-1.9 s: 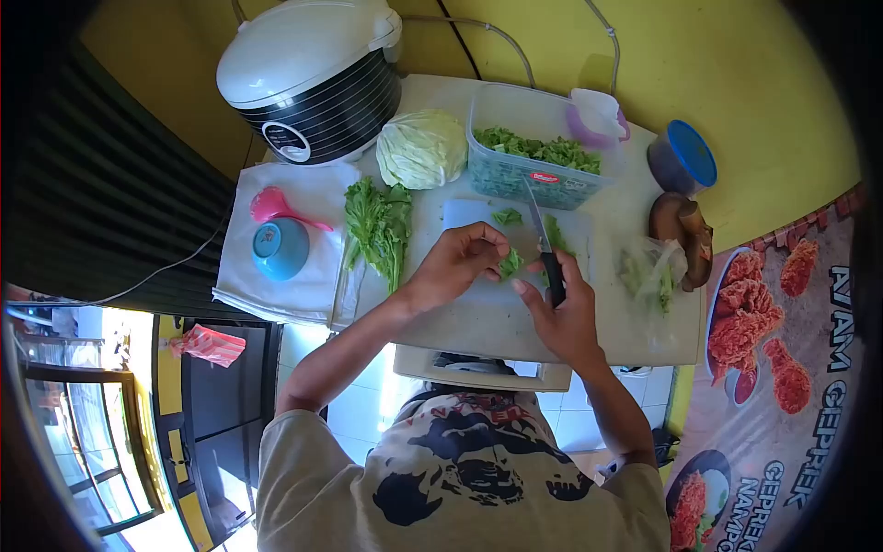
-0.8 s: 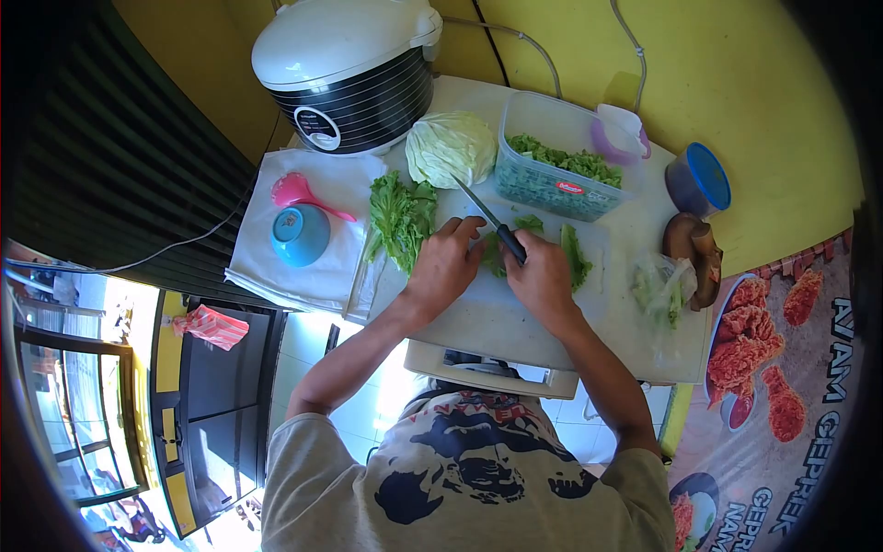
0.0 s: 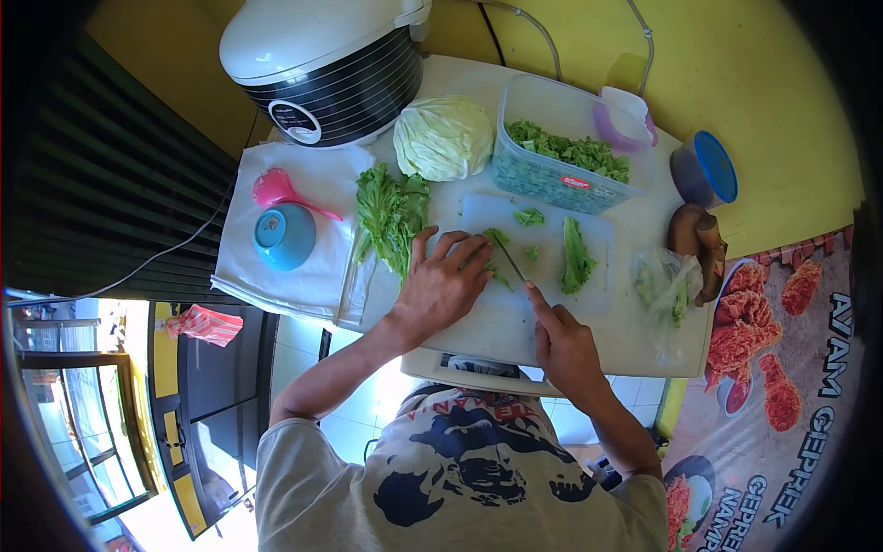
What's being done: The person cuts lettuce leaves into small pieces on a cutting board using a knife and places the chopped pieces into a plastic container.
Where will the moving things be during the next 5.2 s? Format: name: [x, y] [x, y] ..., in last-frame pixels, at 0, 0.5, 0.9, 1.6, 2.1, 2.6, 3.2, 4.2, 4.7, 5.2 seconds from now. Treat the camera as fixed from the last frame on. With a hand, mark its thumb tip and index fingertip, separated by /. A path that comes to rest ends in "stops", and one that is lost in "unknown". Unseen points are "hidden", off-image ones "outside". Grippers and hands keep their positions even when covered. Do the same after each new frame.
black-handled knife: [524, 280] [514, 267] [529, 268] [521, 287] [510, 274] [533, 267] [536, 277] [510, 282] [500, 280] [505, 274]
small lettuce leaf: [494, 254] [495, 255] [493, 255] [490, 259] [490, 258] [491, 265] [490, 260] [476, 238] stops
left hand: [484, 276]/[488, 249] [484, 275]/[489, 249] [484, 275]/[489, 249] [481, 286]/[485, 257] [483, 286]/[485, 257] [484, 286]/[485, 251] [487, 266]/[473, 265] [468, 250]/[454, 234] [468, 250]/[454, 238] [467, 252]/[453, 245]
right hand: [536, 327]/[531, 282] [523, 312]/[517, 265] [534, 313]/[532, 271] [532, 326]/[525, 289] [523, 316]/[514, 275] [541, 307]/[538, 268] [547, 318]/[545, 281] [523, 325]/[518, 285] [510, 327]/[506, 284] [512, 315]/[511, 273]

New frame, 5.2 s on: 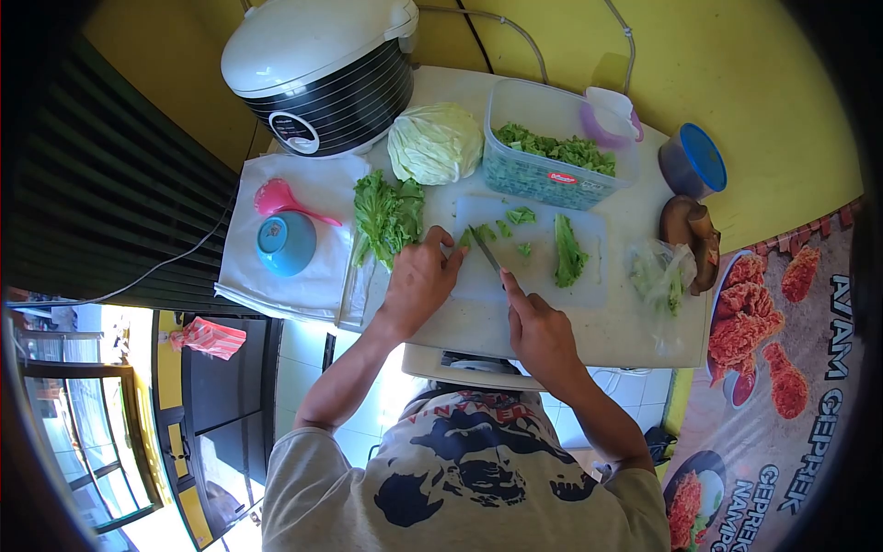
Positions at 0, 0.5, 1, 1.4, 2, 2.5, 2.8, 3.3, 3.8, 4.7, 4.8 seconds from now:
black-handled knife: [499, 270] [527, 271] [513, 278] [511, 280] [504, 275] [513, 284] [519, 283] [512, 287] [517, 279] [501, 270] [509, 280]
left hand: [461, 251]/[448, 245] [474, 245]/[464, 245] [476, 244]/[473, 230] [466, 249]/[466, 241] [468, 249]/[466, 244] [464, 246]/[465, 229] [468, 252]/[466, 234] [469, 251]/[463, 242] stops
right hand: [508, 311]/[504, 269] [533, 308]/[533, 268] [524, 318]/[521, 279] [522, 321]/[516, 279] [517, 319]/[511, 273] [525, 329]/[522, 285] [529, 326]/[525, 284] [528, 331]/[517, 290] [532, 322]/[523, 281] [519, 313]/[506, 270] [526, 324]/[514, 283]

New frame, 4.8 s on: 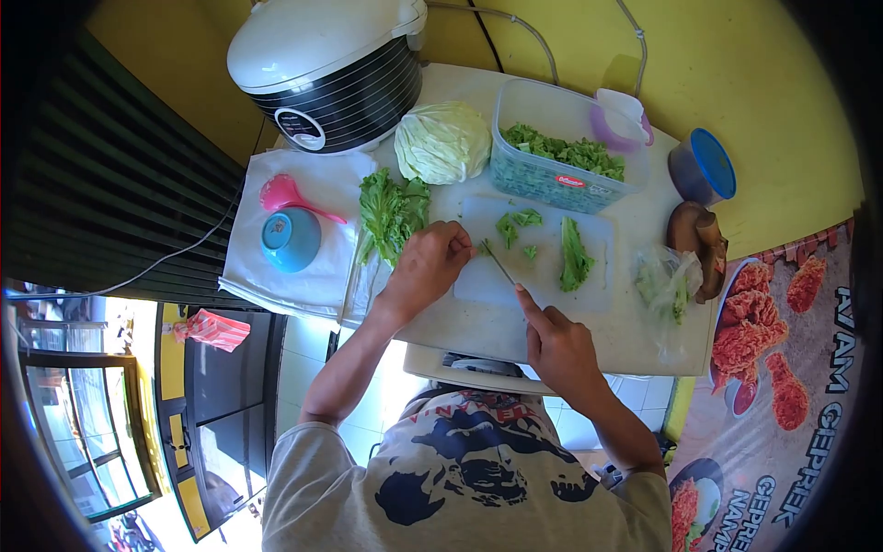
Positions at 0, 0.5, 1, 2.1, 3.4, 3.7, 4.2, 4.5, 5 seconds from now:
black-handled knife: [513, 283] [524, 278] [553, 282] [556, 277] [554, 281] [554, 281] [554, 280] [528, 280] [514, 288]
small lettuce leaf: [481, 248] [500, 238] [520, 243] [524, 247] [524, 247] [524, 247] [515, 232] stops
frilly lettuce scrap: [527, 218] [527, 218] [530, 219] [490, 233] hidden hidden hidden hidden hidden
left hand: [472, 252]/[463, 245] [491, 251]/[492, 217] [530, 258]/[529, 216] [494, 237]/[502, 228] [544, 153]/[555, 137] [519, 235]/[528, 224] [508, 226]/[511, 224] [479, 246]/[477, 237] [481, 245]/[475, 245]
right hand: [529, 328]/[518, 286] [540, 318]/[533, 278] [558, 328]/[562, 284] [562, 320]/[563, 278] [558, 326]/[562, 283] [561, 325]/[563, 283] [559, 324]/[564, 278] [538, 327]/[539, 280] [526, 334]/[526, 288]

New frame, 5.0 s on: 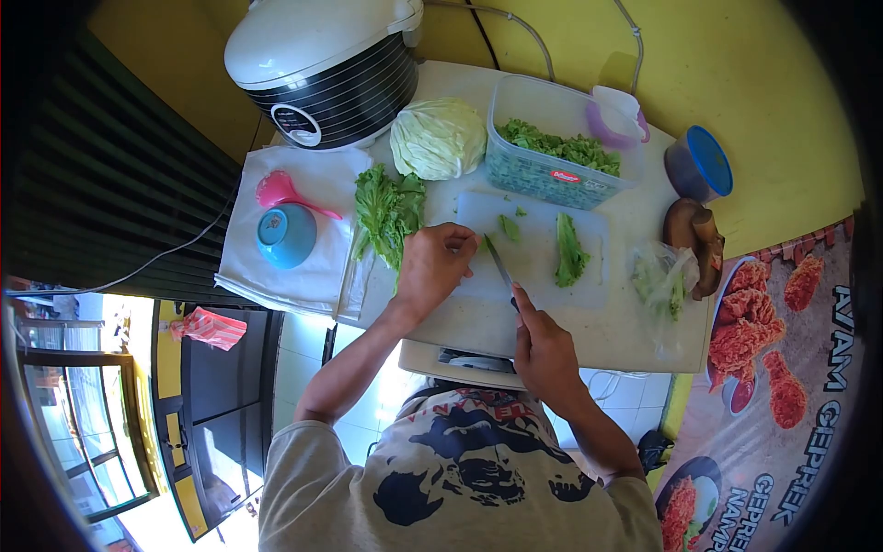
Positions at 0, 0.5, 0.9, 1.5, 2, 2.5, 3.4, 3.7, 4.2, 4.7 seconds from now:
black-handled knife: [509, 283] [500, 288] [491, 270] [527, 273] [527, 280] [541, 271] [542, 239] [539, 236] [523, 225] [521, 277]
small lettuce leaf: [509, 228] [509, 228] [509, 228] [509, 228] [509, 228] [511, 231] [507, 272] [510, 265] [496, 245] [489, 251]
left hand: [476, 241]/[470, 241] [469, 242]/[465, 240] [467, 244]/[464, 243] [485, 245]/[490, 235] [537, 141]/[546, 118] [498, 233]/[508, 225] [502, 283]/[509, 267] [493, 265]/[500, 250] [482, 242]/[479, 227] [475, 252]/[473, 240]
right hand: [522, 330]/[521, 283] [510, 336]/[509, 286] [502, 322]/[500, 271] [532, 321]/[537, 275] [533, 326]/[535, 280] [545, 322]/[552, 277] [522, 267]/[530, 269] [526, 260]/[531, 251] [526, 247]/[530, 216] [529, 324]/[528, 279]

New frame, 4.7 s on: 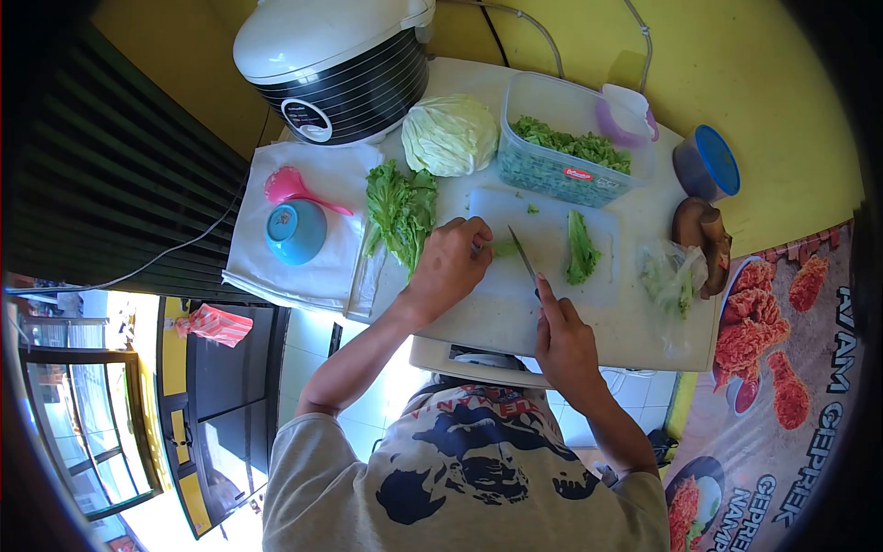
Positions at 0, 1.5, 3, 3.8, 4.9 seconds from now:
black-handled knife: [533, 275] [528, 281] [523, 266] [516, 290] [561, 269]
right hand: [541, 321]/[540, 276] [537, 329]/[537, 282] [533, 316]/[531, 269] [527, 337]/[523, 290] [564, 312]/[571, 268]

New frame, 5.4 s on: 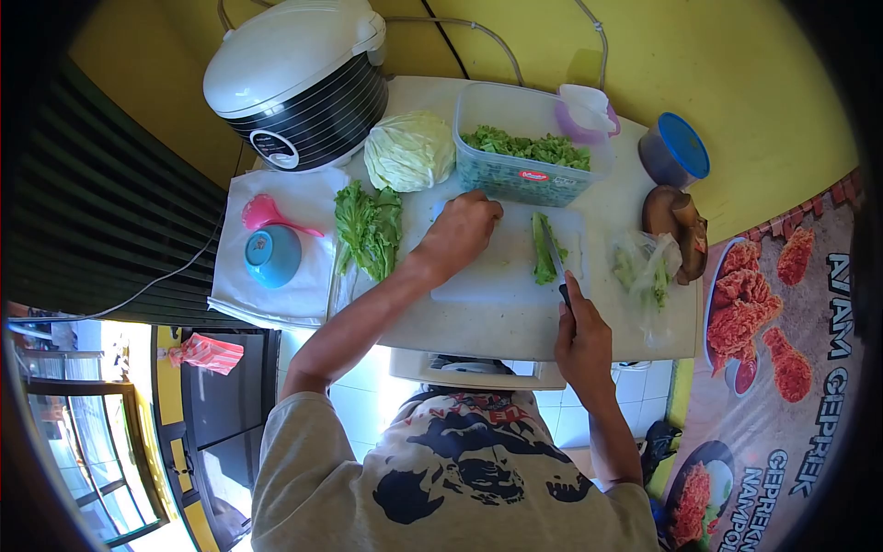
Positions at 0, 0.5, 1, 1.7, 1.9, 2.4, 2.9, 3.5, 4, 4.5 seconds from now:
black-handled knife: [560, 273] [570, 273] [583, 276] [572, 241] [557, 243] [533, 247] [525, 226] [533, 216] [501, 213] [510, 278]
large lettuce leaf: [546, 250] [546, 250] [549, 253] [525, 287] [517, 281] [489, 238] [493, 251] [504, 269] [490, 256] [491, 258]
left hand: [489, 220]/[495, 215] [520, 133]/[527, 117] [531, 256]/[548, 251] [528, 278]/[531, 277] [511, 293]/[512, 284] [459, 244]/[479, 222] [465, 238]/[461, 226] [495, 261]/[494, 206] [477, 243]/[478, 204] [474, 283]/[482, 252]
right hand: [565, 311]/[569, 271] [573, 314]/[578, 275] [586, 311]/[593, 280] [547, 277]/[563, 242] [535, 281]/[540, 262] [524, 268]/[518, 241] [512, 253]/[515, 236] [510, 258]/[516, 243] [501, 236]/[507, 214] [521, 322]/[518, 278]

